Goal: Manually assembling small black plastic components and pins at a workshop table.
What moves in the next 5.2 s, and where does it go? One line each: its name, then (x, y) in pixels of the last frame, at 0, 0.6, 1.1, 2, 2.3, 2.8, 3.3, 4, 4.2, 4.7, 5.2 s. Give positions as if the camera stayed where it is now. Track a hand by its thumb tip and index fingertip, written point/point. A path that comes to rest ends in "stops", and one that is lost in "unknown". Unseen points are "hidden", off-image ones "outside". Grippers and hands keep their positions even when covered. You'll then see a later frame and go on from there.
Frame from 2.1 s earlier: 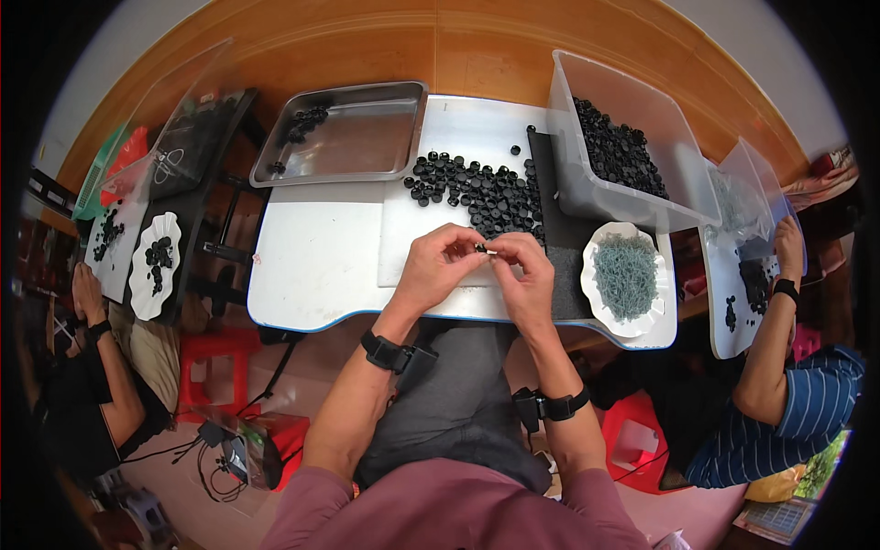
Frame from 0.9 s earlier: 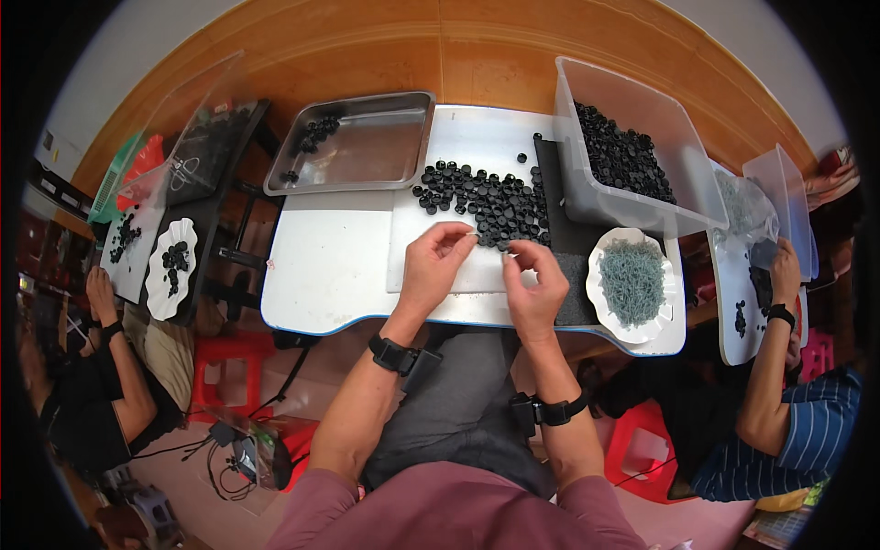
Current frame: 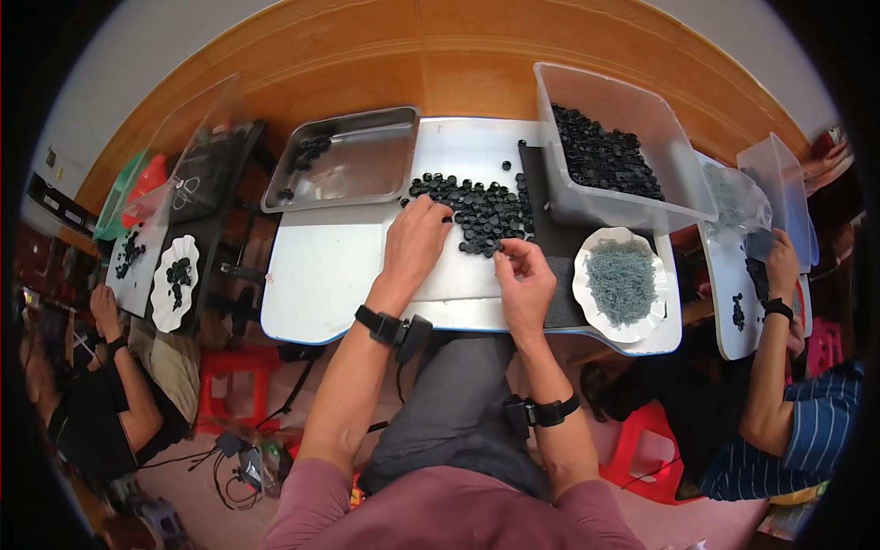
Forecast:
small black plastic cap: (447, 220) (431, 247) (458, 246) (466, 258) stops
thin grey-green pin: (498, 252) (479, 259) (487, 256) (474, 265) (476, 263) (473, 261) hidden hidden hidden hidden hidden
left hand: (446, 228)/(444, 216) (433, 250)/(434, 240) (458, 255)/(458, 239) (462, 268)/(466, 249) (463, 269)/(467, 249) (463, 268)/(465, 250) (461, 269)/(464, 252) (460, 268)/(462, 252) (462, 268)/(463, 252) (462, 270)/(468, 256) (463, 270)/(469, 256)
right hand: (494, 256)/(501, 244) (478, 262)/(484, 248) (485, 259)/(490, 247) (476, 267)/(478, 253) stops

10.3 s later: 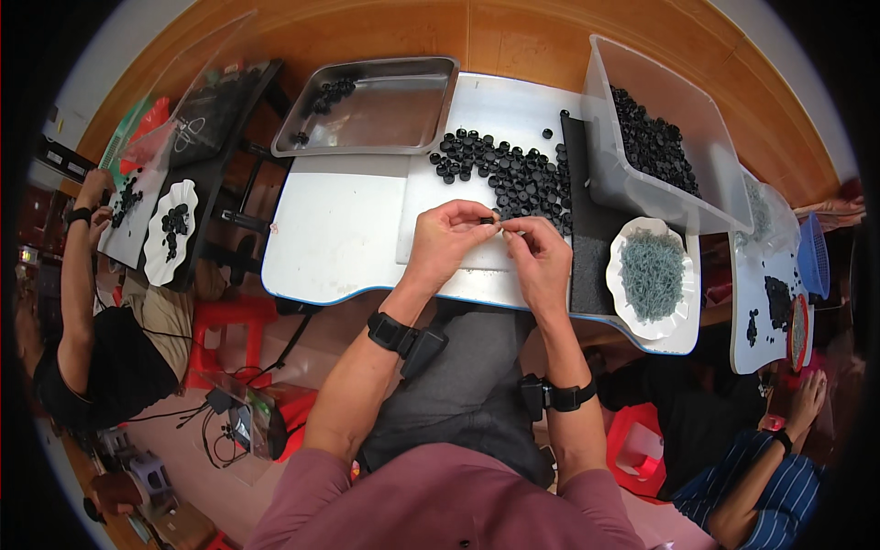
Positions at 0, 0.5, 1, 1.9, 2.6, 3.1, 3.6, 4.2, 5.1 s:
small black plastic cap: (488, 220) (487, 224) (464, 212) (454, 203) (445, 199) (445, 198) (465, 204) hidden hidden
left hand: (492, 229)/(490, 212) (495, 234)/(496, 215) (469, 219)/(469, 199) (444, 207)/(449, 193) (429, 198)/(440, 192) (432, 199)/(439, 188) (454, 207)/(459, 195) (424, 155)/(421, 139) (498, 223)/(494, 207)
right hand: (508, 234)/(505, 224) (512, 234)/(509, 225) (510, 236)/(506, 227) (511, 237)/(508, 229) (511, 235)/(507, 227) (509, 233)/(506, 226) (517, 237)/(513, 230) (523, 227)/(522, 220) (537, 250)/(538, 241)

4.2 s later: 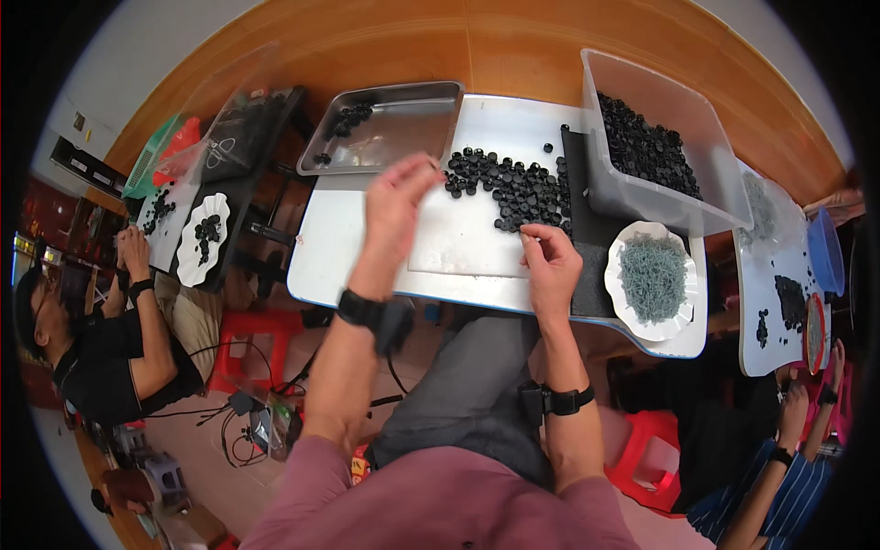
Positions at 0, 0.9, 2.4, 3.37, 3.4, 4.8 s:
small black plastic cap: hidden (495, 223) (499, 222) (511, 235) (510, 235) (508, 228)
thin grey-green pin: hidden hidden (653, 265) (517, 236) stops
left hand: (430, 172)/(429, 158) (503, 233)/(499, 219) (499, 230)/(501, 215) (509, 242)/(507, 230) (508, 242)/(507, 230) (504, 234)/(503, 221)
right hand: (526, 236)/(524, 230) (537, 256)/(538, 248) (658, 265)/(657, 254) (521, 234)/(521, 227) (521, 235)/(521, 228) (512, 240)/(516, 227)

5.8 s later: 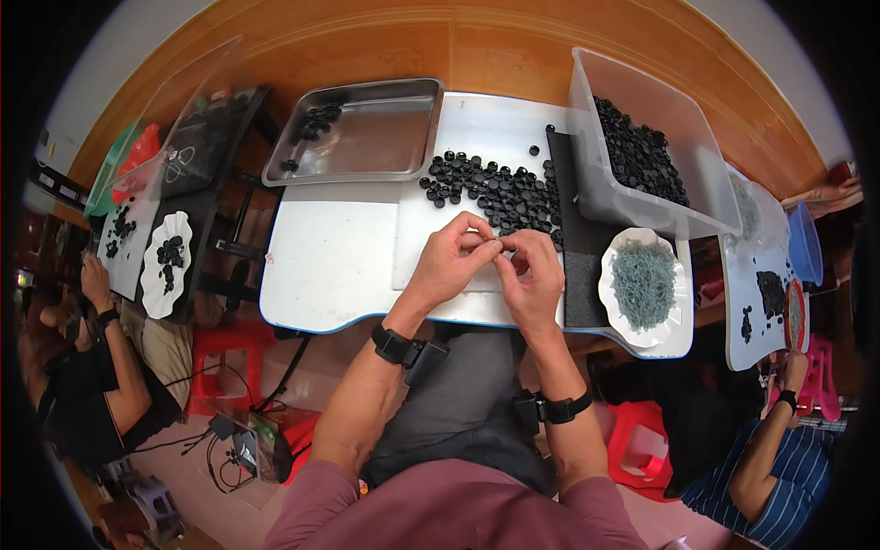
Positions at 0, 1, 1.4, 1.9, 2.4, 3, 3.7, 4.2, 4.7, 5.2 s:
small black plastic cap: hidden hidden hidden (456, 232) (473, 237) (480, 243) (483, 244) stops
left hand: (493, 247)/(489, 238) (442, 208)/(432, 194) (445, 222)/(440, 216) (458, 241)/(449, 221) (477, 244)/(481, 225) (479, 252)/(481, 233) (477, 253)/(478, 231) (478, 253)/(480, 234) stops

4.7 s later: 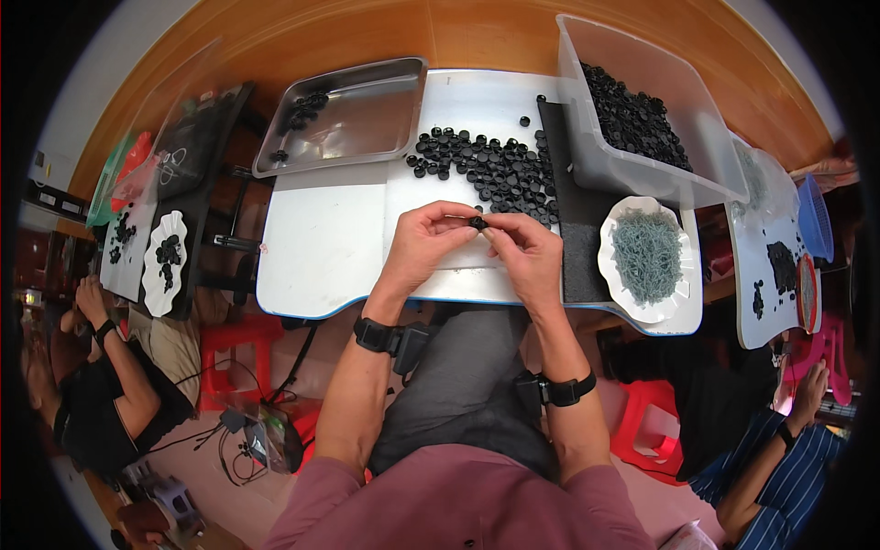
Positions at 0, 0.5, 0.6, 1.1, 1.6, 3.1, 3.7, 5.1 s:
small black plastic cap: (477, 223) (479, 224) (480, 224) (478, 219) (481, 215) (482, 219) (480, 220) (456, 211)
left hand: (471, 233)/(473, 211) (473, 233)/(476, 214) (474, 233)/(477, 214) (474, 227)/(475, 210) (477, 224)/(478, 204) (474, 215)/(479, 206) (480, 226)/(481, 210) (444, 212)/(453, 201)

